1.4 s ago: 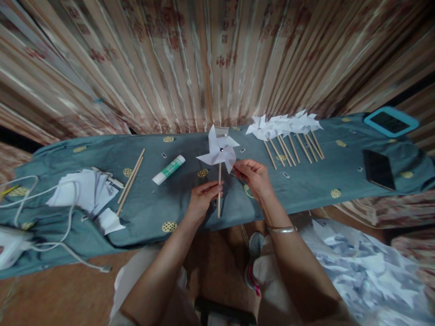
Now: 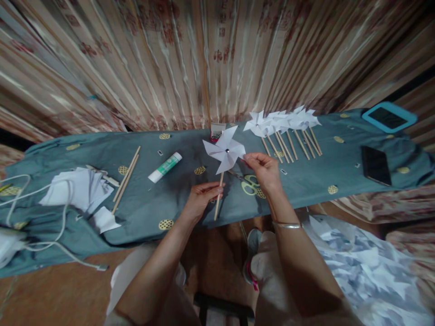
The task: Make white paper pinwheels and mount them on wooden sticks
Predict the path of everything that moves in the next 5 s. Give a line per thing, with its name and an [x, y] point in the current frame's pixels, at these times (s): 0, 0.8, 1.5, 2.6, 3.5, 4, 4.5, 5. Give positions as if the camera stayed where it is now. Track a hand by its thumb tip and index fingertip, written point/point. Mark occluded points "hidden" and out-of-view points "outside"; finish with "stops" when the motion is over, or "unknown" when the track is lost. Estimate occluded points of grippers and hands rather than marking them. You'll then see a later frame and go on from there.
white paper pinwheel on a wooden stick: [226, 154] [223, 151] [228, 156] [230, 157] [233, 159] [231, 158] [229, 157] [226, 155]
right hand: [243, 155]/[243, 159] [233, 165]/[235, 170] [241, 160]/[242, 165] [251, 151]/[242, 159] [249, 151]/[250, 160] [246, 155]/[250, 163] [240, 159]/[241, 162] [233, 163]/[236, 164]

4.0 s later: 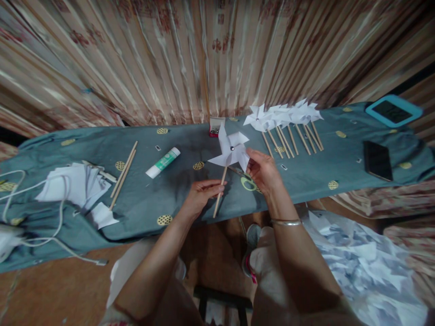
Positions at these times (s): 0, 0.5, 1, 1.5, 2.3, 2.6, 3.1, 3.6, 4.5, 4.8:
right hand: [245, 149]/[250, 158] [239, 154]/[241, 157] [233, 158]/[235, 159] [229, 160]/[231, 162] [251, 146]/[248, 150] [248, 147]/[249, 158] [244, 149]/[246, 158] [244, 151]/[243, 159] [245, 154]/[245, 161] [243, 155]/[243, 160]

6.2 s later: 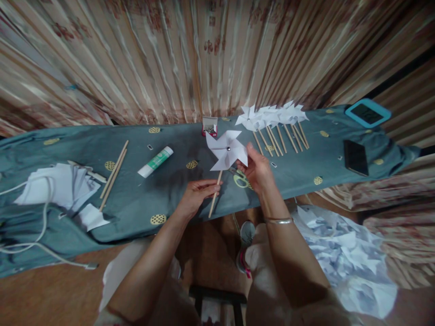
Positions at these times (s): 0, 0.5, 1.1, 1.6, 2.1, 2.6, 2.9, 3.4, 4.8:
white paper pinwheel on a wooden stick: [227, 152] [227, 152] [225, 153] [225, 153] [221, 151] [217, 149] [215, 148] [214, 146] [195, 148]
left hand: [224, 187]/[221, 183] [224, 186]/[221, 182] [224, 187]/[222, 183] [223, 186]/[221, 183] [223, 185]/[220, 181] [220, 184]/[218, 179] [219, 183]/[218, 179] [221, 183]/[217, 178] [212, 178]/[210, 175]
right hand: [245, 142]/[242, 150] [246, 143]/[242, 152] [244, 144]/[242, 150] [242, 146]/[240, 152] [239, 147]/[241, 158] [234, 150]/[234, 158] [229, 153]/[229, 159] [226, 154]/[224, 161] [207, 175]/[207, 179]

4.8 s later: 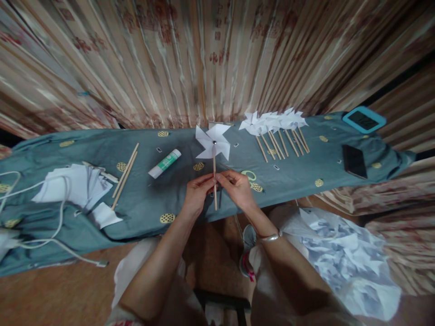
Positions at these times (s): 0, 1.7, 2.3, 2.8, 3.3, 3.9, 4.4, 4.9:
white paper pinwheel on a wooden stick: [214, 148] [250, 126] [248, 127] stops
left hand: [220, 178]/[218, 175] [221, 186]/[221, 183] [223, 186]/[223, 183] [223, 186]/[223, 183] [221, 187]/[223, 184] [214, 190]/[215, 190] [157, 183]/[157, 180] [95, 189]/[80, 179]
right hand: [215, 175]/[214, 179] [255, 141]/[258, 143] [255, 142]/[258, 142] unknown

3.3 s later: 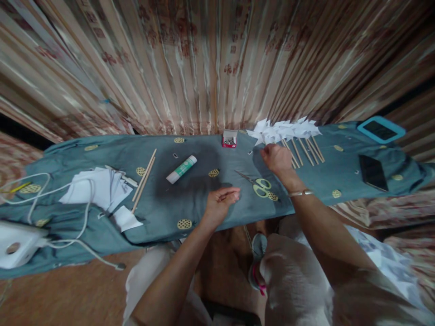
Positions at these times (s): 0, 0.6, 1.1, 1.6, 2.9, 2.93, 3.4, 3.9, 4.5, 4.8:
white paper square: hidden hidden hidden [87, 185] [86, 187] [87, 187] [95, 190] [154, 192] [222, 193] [222, 193]
left hand: [240, 194]/[240, 191] [233, 198]/[232, 196] [179, 188]/[178, 186] [117, 191]/[103, 182] [97, 196]/[100, 197] unknown

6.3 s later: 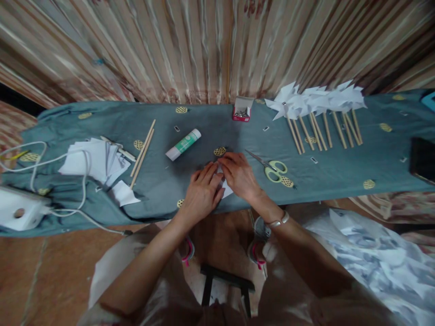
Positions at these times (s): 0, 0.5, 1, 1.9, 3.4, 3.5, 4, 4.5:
white paper square: [223, 179] [223, 182] [227, 178] [227, 174] [232, 177] stops
left hand: [222, 188]/[224, 176] [221, 190]/[219, 175] [220, 190]/[218, 177] [206, 179]/[215, 171] [216, 185]/[221, 184] [217, 190]/[223, 189] [225, 193]/[228, 184] [224, 186]/[226, 187]
right hand: [223, 165]/[215, 164] [219, 160]/[218, 161] [232, 154]/[229, 153] [229, 190]/[224, 176] [235, 199]/[226, 187] [240, 198]/[229, 193] [243, 182]/[238, 184] [239, 179]/[236, 182]

